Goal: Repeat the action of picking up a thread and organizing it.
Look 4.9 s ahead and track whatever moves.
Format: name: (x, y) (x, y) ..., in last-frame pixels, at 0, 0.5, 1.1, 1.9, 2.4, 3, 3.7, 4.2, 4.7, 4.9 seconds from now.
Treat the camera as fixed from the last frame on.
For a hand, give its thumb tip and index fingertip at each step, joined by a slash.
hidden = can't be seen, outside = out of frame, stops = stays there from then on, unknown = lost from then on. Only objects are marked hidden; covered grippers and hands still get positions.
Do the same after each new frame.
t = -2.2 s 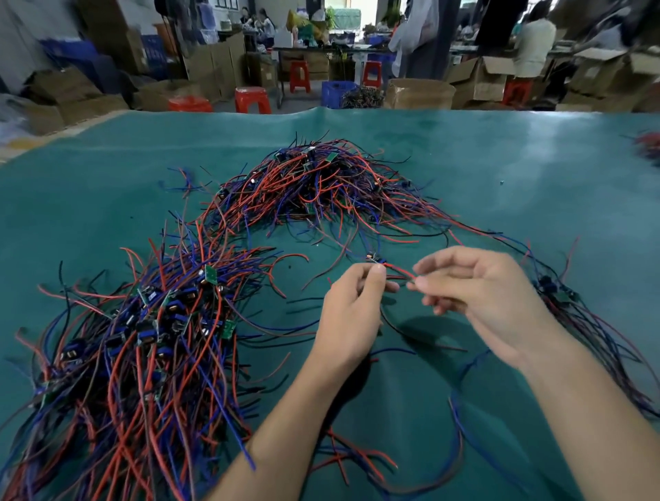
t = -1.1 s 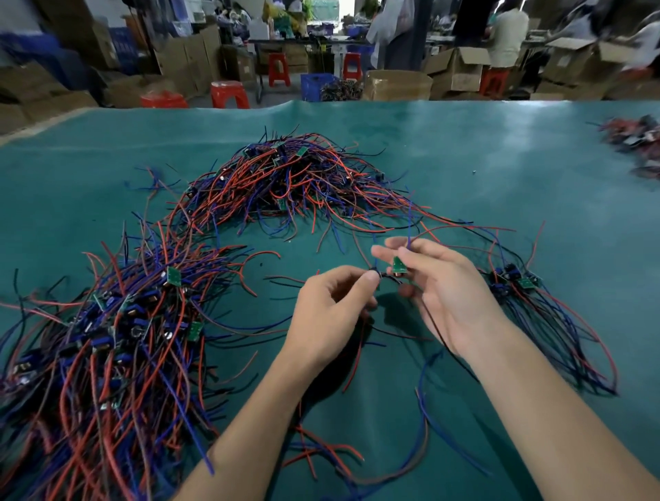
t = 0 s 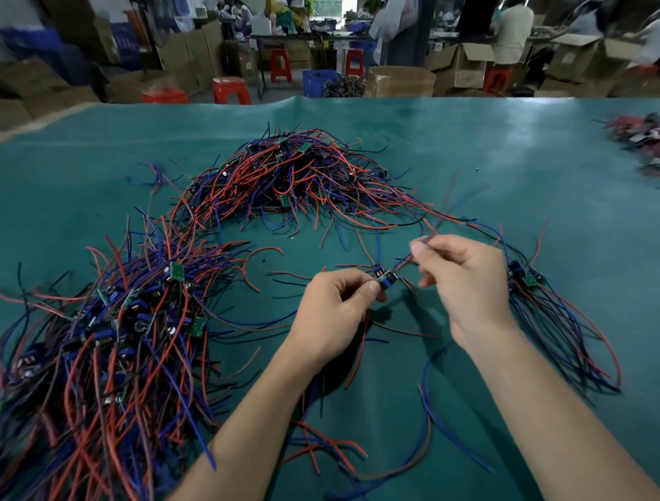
small circuit board with colored wires: (388, 279) (369, 263) (535, 230) (518, 249) (505, 263) (505, 263) (505, 263) hidden hidden hidden
small circuit board with colored wires: (377, 271) (378, 272) (376, 271) (425, 241) (374, 272) (389, 285) (391, 281) (395, 287) (392, 284) (375, 265)
left hand: (373, 283)/(379, 299) (355, 269)/(370, 284) (361, 279)/(376, 288) (359, 299)/(374, 295) (371, 267)/(378, 291) (379, 289)/(387, 309) (377, 284)/(382, 304) (383, 290)/(391, 303) (378, 286)/(386, 301) (363, 272)/(376, 278)
right hand: (413, 246)/(414, 249) (466, 233)/(465, 240) (537, 220)/(526, 225) (429, 247)/(428, 234) (376, 291)/(378, 260) (386, 268)/(382, 254) (396, 273)/(387, 267) (443, 242)/(443, 242) (501, 241)/(511, 226) (483, 241)/(478, 236)

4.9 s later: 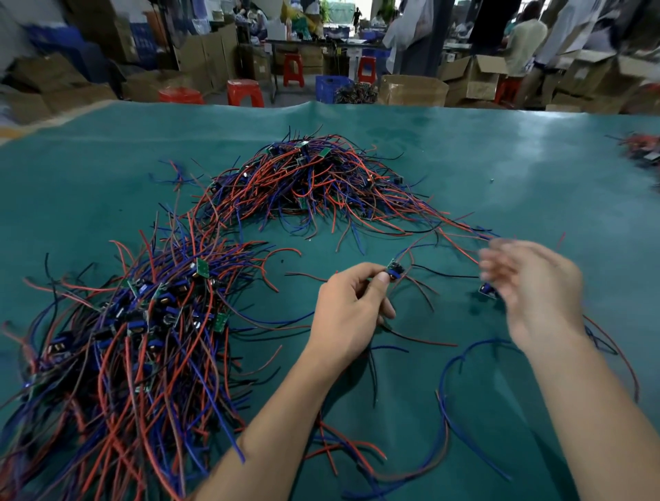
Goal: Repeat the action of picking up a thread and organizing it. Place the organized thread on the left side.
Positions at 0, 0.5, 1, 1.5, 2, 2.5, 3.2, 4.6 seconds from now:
small circuit board with colored wires: (394, 271) (469, 236) (312, 193) hidden hidden hidden hidden hidden
small circuit board with colored wires: hidden hidden hidden hidden (389, 222) (372, 268) (402, 270) (382, 261)
left hand: (381, 276)/(395, 283) (401, 296)/(404, 314) (399, 298)/(405, 312) (396, 295)/(400, 302) (384, 282)/(388, 276) (373, 266)/(381, 280) (393, 271)/(405, 289) (368, 268)/(380, 289)
right hand: (501, 252)/(496, 246) (467, 235)/(463, 242) (310, 175)/(302, 200) (345, 231)/(354, 223) (392, 227)/(390, 233) (377, 296)/(372, 303) (402, 259)/(392, 258) (470, 239)/(466, 253)

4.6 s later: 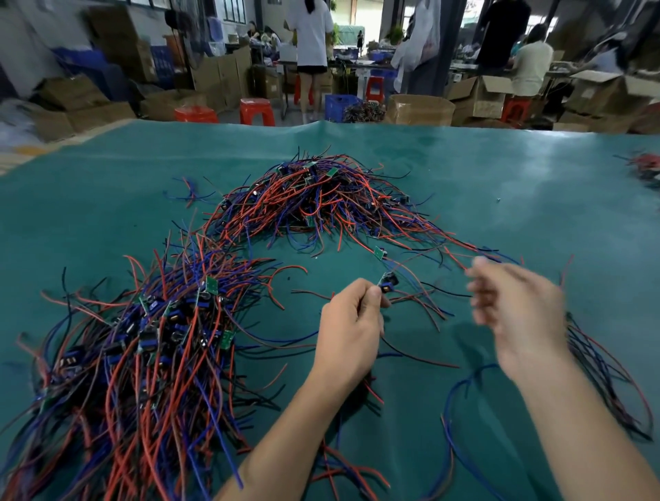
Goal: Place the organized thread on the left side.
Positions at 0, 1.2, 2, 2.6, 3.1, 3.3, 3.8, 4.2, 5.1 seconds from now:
small circuit board with colored wires: (382, 253) hidden (394, 259) (429, 267) (373, 285) (373, 284) (385, 305) (408, 296) (395, 280)
left hand: (373, 287)/(385, 309) (389, 310)/(403, 325) (391, 304)/(397, 314) (380, 278)/(404, 307) (368, 284)/(383, 305) (373, 285)/(385, 304) (378, 305)/(389, 328) (397, 305)/(410, 310) (388, 297)/(397, 310)
right hand: (475, 260)/(471, 275) (275, 234)/(289, 244) (387, 261)/(381, 256) (410, 282)/(419, 261) (399, 298)/(393, 296) (388, 294)/(385, 289) (392, 302)/(380, 296) (413, 281)/(417, 282) (392, 287)/(389, 296)

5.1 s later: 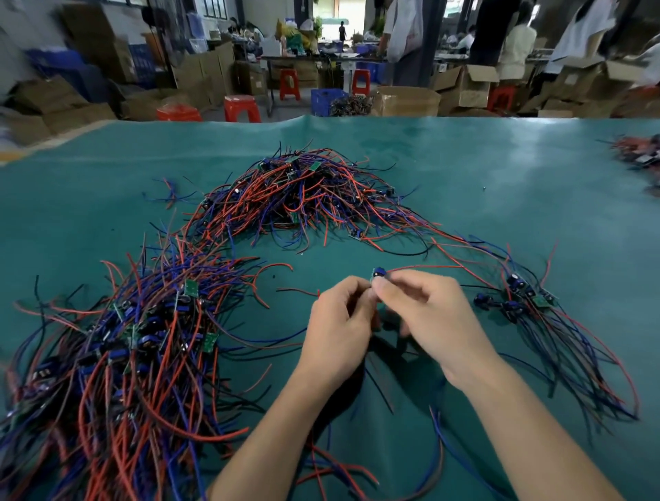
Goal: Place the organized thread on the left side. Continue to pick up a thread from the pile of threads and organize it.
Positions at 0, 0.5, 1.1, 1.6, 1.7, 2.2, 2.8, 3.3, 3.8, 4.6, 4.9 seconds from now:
small circuit board with colored wires: (379, 274) (466, 205) hidden hidden hidden hidden hidden hidden hidden hidden hidden
small circuit board with colored wires: (356, 233) (356, 233) (363, 231) (368, 229) (372, 223) (351, 278) (386, 300) (399, 297) (381, 275) (504, 284) (550, 288)
left hand: (373, 291)/(382, 304) (387, 302)/(395, 317) (383, 307)/(389, 317) (379, 306)/(389, 311) (377, 303)/(384, 297) (360, 278)/(361, 306) (377, 298)/(391, 313) (383, 298)/(394, 320) (372, 282)/(380, 309) (387, 304)/(392, 320) (388, 306)/(391, 317)
right hand: (377, 281)/(373, 290) (453, 212)/(456, 210) (323, 250)/(330, 240) (402, 246)/(383, 244) (403, 237)/(385, 231) (364, 337)/(362, 314) (379, 282)/(367, 279) (451, 247)/(446, 263) (387, 273)/(384, 282) (492, 252)/(525, 236) (414, 288)/(420, 295)

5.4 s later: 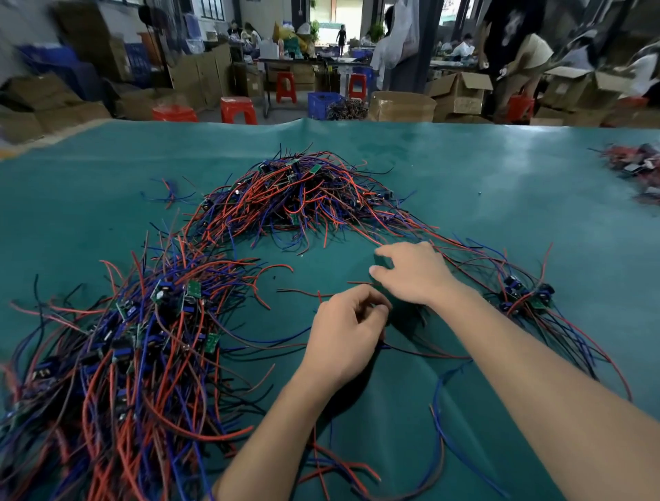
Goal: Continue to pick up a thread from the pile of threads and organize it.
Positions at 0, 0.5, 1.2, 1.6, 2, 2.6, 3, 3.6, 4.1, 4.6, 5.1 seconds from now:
small circuit board with colored wires: hidden (376, 299) (374, 291) (391, 276) (359, 268) (425, 289) (387, 286) (381, 291) (387, 302) (397, 304) (401, 302)
left hand: (382, 309)/(387, 312) (354, 273)/(370, 293) (366, 300)/(369, 282) (365, 292)/(370, 287) (362, 270)/(373, 296) (391, 311)/(402, 316) (378, 277)/(390, 306) (365, 284)/(378, 299) (379, 293)/(395, 293) (393, 305)/(390, 294) (385, 303)/(396, 320)
right hand: (370, 266)/(376, 253) (383, 299)/(373, 300) (375, 297)/(375, 273) (391, 276)/(387, 266) (397, 286)/(383, 320) (418, 271)/(410, 265) (379, 296)/(374, 273) (381, 307)/(369, 283) (393, 290)/(378, 284) (391, 290)/(392, 290) (407, 280)/(407, 282)

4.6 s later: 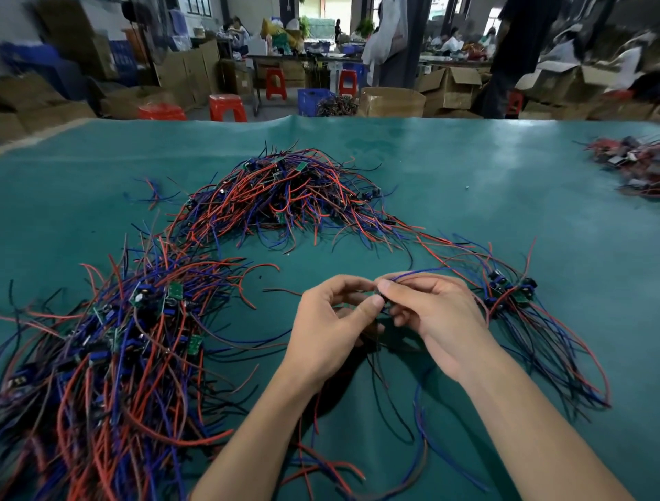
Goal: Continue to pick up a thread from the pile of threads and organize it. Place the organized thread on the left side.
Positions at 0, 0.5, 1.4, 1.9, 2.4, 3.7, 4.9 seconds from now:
small circuit board with colored wires: (383, 301) (386, 298) (381, 282) hidden hidden hidden hidden
small circuit board with colored wires: hidden hidden hidden hidden hidden (339, 268) (401, 275)
left hand: (378, 301)/(375, 291) (371, 300)/(382, 317) (369, 291)/(374, 307) (365, 303)/(376, 321) (368, 295)/(375, 310) (348, 289)/(343, 280) (373, 319)/(391, 293)
right hand: (377, 286)/(377, 286) (392, 276)/(392, 278) (370, 286)/(373, 280) unknown

